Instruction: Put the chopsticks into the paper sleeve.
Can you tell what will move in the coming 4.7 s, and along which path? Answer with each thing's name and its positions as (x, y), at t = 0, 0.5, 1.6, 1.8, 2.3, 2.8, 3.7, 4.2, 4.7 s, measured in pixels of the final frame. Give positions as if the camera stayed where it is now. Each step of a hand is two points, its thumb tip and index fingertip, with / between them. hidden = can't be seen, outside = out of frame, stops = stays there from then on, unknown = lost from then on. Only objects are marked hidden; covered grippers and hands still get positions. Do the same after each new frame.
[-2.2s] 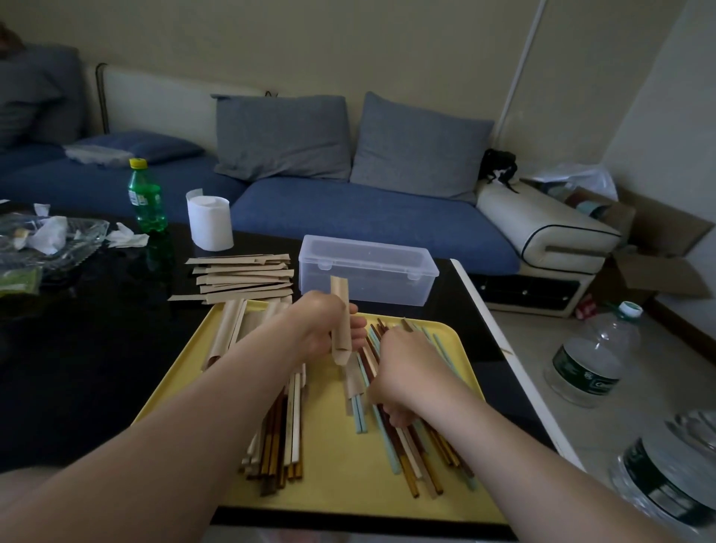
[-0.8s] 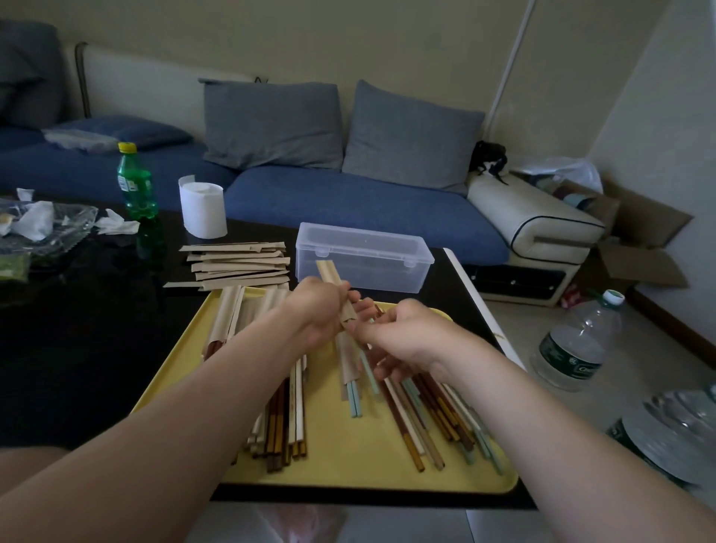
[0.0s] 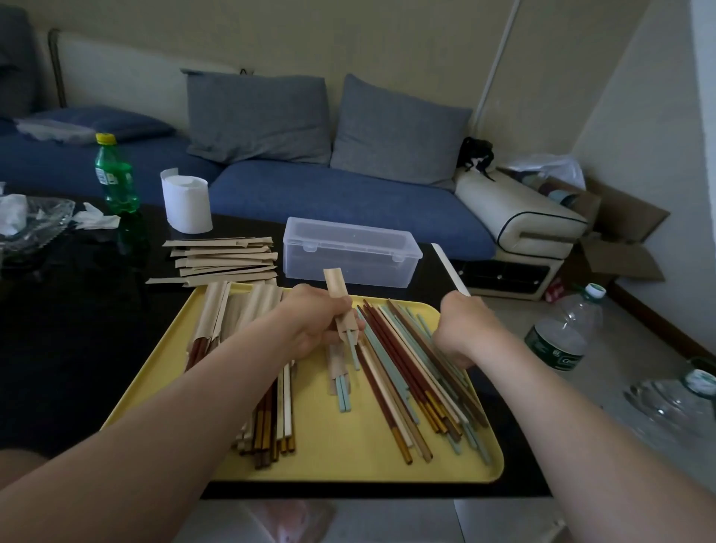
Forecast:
brown paper sleeve: (340, 302) (350, 309) (320, 277) (340, 287) (338, 294) (352, 323) (340, 353) stops
pale green chopstick: (350, 341) (360, 346) (339, 316) (355, 326) (359, 333) (350, 377) (350, 394) stops
pale green chopstick: hidden hidden (370, 355) (375, 351) (366, 333) (354, 377) (355, 393) stops
brown paper sleeve: hidden hidden hidden hidden hidden hidden hidden (214, 277) (332, 263)
left hand: (351, 302)/(349, 307) (358, 314)/(354, 311) (329, 280)/(325, 280) (350, 295)/(353, 298) (350, 303)/(349, 307) (360, 334)/(353, 336) (244, 285)/(241, 262) (239, 277)/(239, 268) (334, 257)/(324, 256)
right hand: (445, 337)/(443, 327) (435, 341)/(438, 329) (366, 348)/(378, 358) (365, 316)/(364, 329) (372, 362)/(371, 350) (346, 374)/(352, 345) (311, 314)/(321, 314) (310, 306)/(318, 311) (389, 338)/(391, 332)

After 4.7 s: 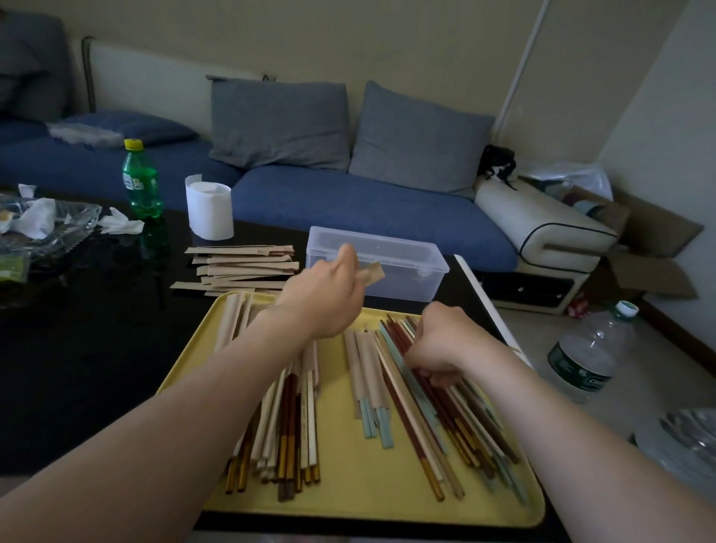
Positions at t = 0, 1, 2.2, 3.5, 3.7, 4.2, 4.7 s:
brown paper sleeve: (360, 278) (375, 310) (380, 285) (359, 298) (349, 288) (347, 270) (335, 268)
red chopstick with gold end: (412, 428) (415, 378) (411, 352) (385, 346) (380, 339) (380, 328) (372, 324)
red chopstick with gold end: hidden hidden hidden (413, 343) (413, 382) (409, 371) (392, 346)
left hand: (362, 272)/(352, 271) (351, 316)/(367, 302) (371, 306)/(401, 301) (374, 310)/(369, 307) (361, 293)/(358, 289) (367, 291)/(351, 280) (358, 287)/(347, 283)
right hand: (417, 359)/(419, 352) (400, 358)/(413, 369) (393, 320)/(402, 316) (411, 361)/(415, 370) (418, 394)/(418, 402) (413, 390)/(412, 390) (422, 417)/(414, 408)

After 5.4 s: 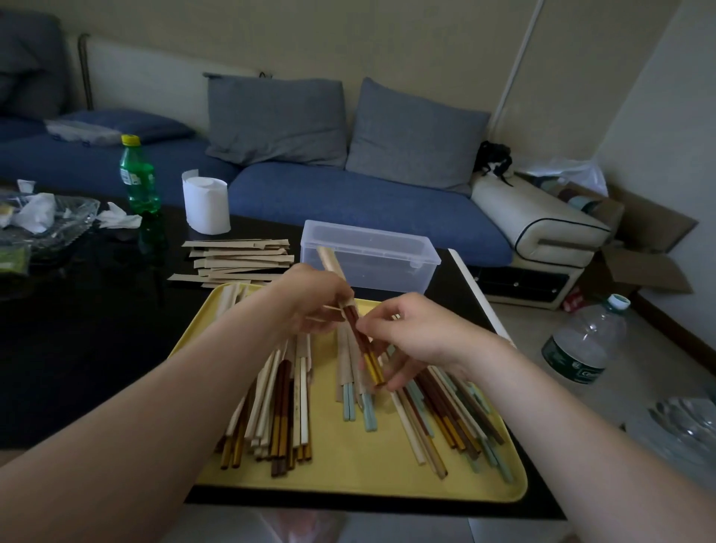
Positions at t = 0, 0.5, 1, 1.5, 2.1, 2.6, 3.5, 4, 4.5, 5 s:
brown paper sleeve: (336, 277) (320, 301) (280, 316) (285, 338) stops
red chopstick with gold end: (357, 336) (292, 366) (273, 380) (276, 390) stops
red chopstick with gold end: (362, 335) (300, 367) (282, 381) (285, 389) stops
brown paper sleeve: hidden hidden hidden (240, 262) (271, 260) (350, 299) (356, 324) (315, 285) (356, 306) (347, 306)
red chopstick with gold end: hidden hidden hidden hidden hidden hidden hidden (404, 374) (397, 345) (378, 359)
left hand: (351, 295)/(341, 290) (309, 295)/(299, 308) (257, 293)/(253, 267) (267, 293)/(266, 278) (275, 266)/(280, 252) (344, 305)/(347, 298) (353, 324)/(369, 313) (326, 300)/(343, 285) (365, 317)/(379, 310) (352, 325)/(370, 317)
right hand: (361, 323)/(359, 330) (298, 326)/(307, 333) (276, 317)/(289, 339) (284, 303)/(292, 308) (332, 302)/(334, 315) (403, 366)/(408, 360) (404, 376)/(404, 346) (394, 381)/(402, 371) (384, 331)/(397, 309) (419, 372)/(428, 356)

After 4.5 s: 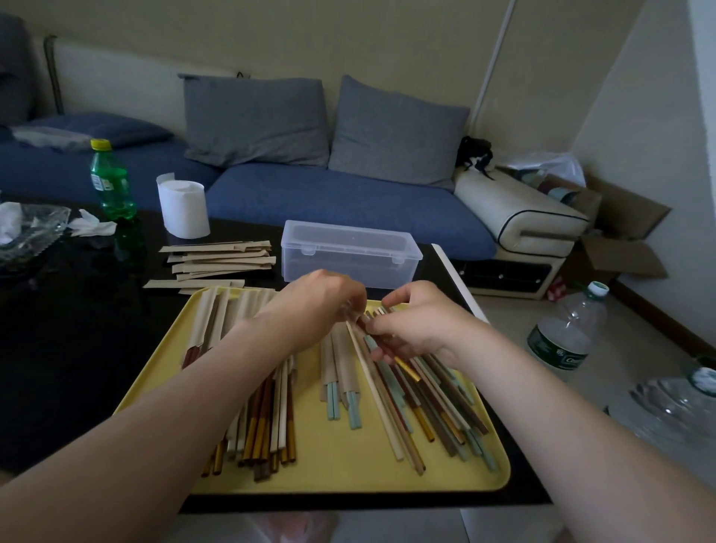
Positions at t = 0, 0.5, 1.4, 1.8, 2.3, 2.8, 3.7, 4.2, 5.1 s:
brown paper sleeve: (339, 305) (330, 305) (336, 320) (325, 305) (301, 282) (328, 304) (284, 331) (240, 332) (240, 332)
red chopstick with gold end: (380, 341) (363, 356) (363, 363) (359, 358) (338, 336) (362, 334) (287, 382) (223, 401) (223, 401)
red chopstick with gold end: (401, 381) (401, 381) (395, 390) (396, 367) (383, 383) (375, 343) (293, 380) (229, 400) (229, 400)
brown paper sleeve: hidden hidden hidden hidden hidden hidden (189, 283) (189, 283) (229, 280)
left hand: (349, 315)/(362, 307) (336, 323)/(354, 314) (335, 333)/(354, 321) (329, 323)/(350, 313) (313, 305)/(324, 291) (333, 317)/(348, 305) (269, 281)/(282, 261) (236, 297)/(220, 270) (251, 290)/(262, 267)
right hand: (367, 328)/(380, 305) (404, 367)/(413, 350) (392, 380)/(400, 366) (382, 360)/(396, 361) (380, 386)/(394, 393) (367, 329)/(371, 313) (293, 346)/(297, 353) (260, 304)/(273, 336) (288, 294)/(298, 320)

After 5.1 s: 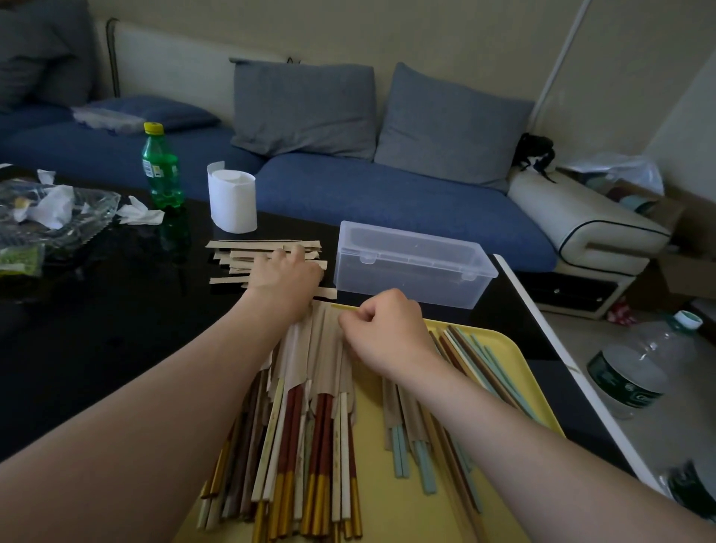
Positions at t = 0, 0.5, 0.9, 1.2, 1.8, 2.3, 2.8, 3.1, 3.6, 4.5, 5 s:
brown paper sleeve: (280, 287) (316, 274) (383, 277) (397, 311) (388, 335) (380, 322) (384, 322) (402, 329) (422, 293) (392, 309) (393, 304)
light wooden chopstick: hidden hidden hidden hidden hidden (501, 495) (503, 454) (511, 435) (492, 393) (408, 384) (405, 385)
light wooden chopstick: hidden hidden hidden hidden hidden hidden hidden hidden hidden (450, 448) (447, 418)
left hand: (301, 298)/(313, 272) (309, 289)/(322, 260) (375, 283)/(381, 273) (399, 320)/(398, 304) (390, 336)/(397, 319) (372, 325)/(384, 308) (376, 328)/(389, 312) (396, 341)/(417, 327) (433, 306)/(447, 276) (405, 318)/(396, 312) (399, 314)/(397, 309)
right hand: (347, 312)/(357, 343) (374, 304)/(376, 335) (429, 414)/(446, 408) (433, 430)/(452, 412) (416, 424)/(435, 387) (453, 412)/(458, 396) (459, 401)/(456, 397) (435, 380)/(439, 377) (438, 319)/(442, 322) (434, 429)/(448, 415) (419, 384)/(441, 390)

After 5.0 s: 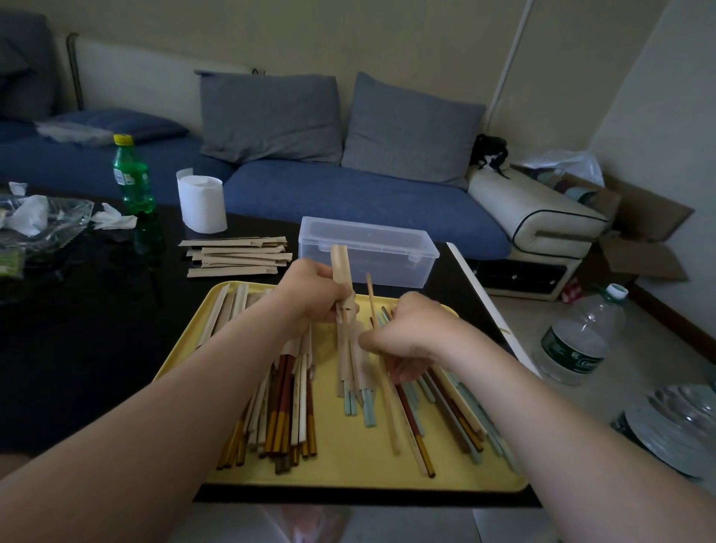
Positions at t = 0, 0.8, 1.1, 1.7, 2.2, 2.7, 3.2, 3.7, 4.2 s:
brown paper sleeve: (343, 280) (352, 269) (345, 270) (308, 303) (279, 322) (278, 332) stops
light wooden chopstick: (351, 341) (370, 322) (364, 320) (303, 367) (268, 377) stops
light wooden chopstick: (381, 360) (385, 351) (373, 335) (309, 367) (274, 377) stops
brown paper sleeve: hidden hidden hidden hidden (232, 271) (239, 270) (262, 277) (287, 284) (313, 252)
left hand: (349, 288)/(348, 285) (367, 284)/(359, 274) (360, 284)/(351, 274) (272, 265)/(274, 261) (260, 281)/(252, 268) (258, 280)/(262, 265) (299, 258)/(313, 248) (279, 294)/(285, 279) (302, 273)/(306, 246)
right hand: (364, 341)/(384, 346) (374, 316)/(382, 304) (370, 336)/(373, 315) (309, 336)/(310, 342) (271, 321)/(290, 330) (296, 288)/(300, 300) (377, 330)/(380, 335) (369, 323)/(375, 340) (382, 377)/(393, 363)

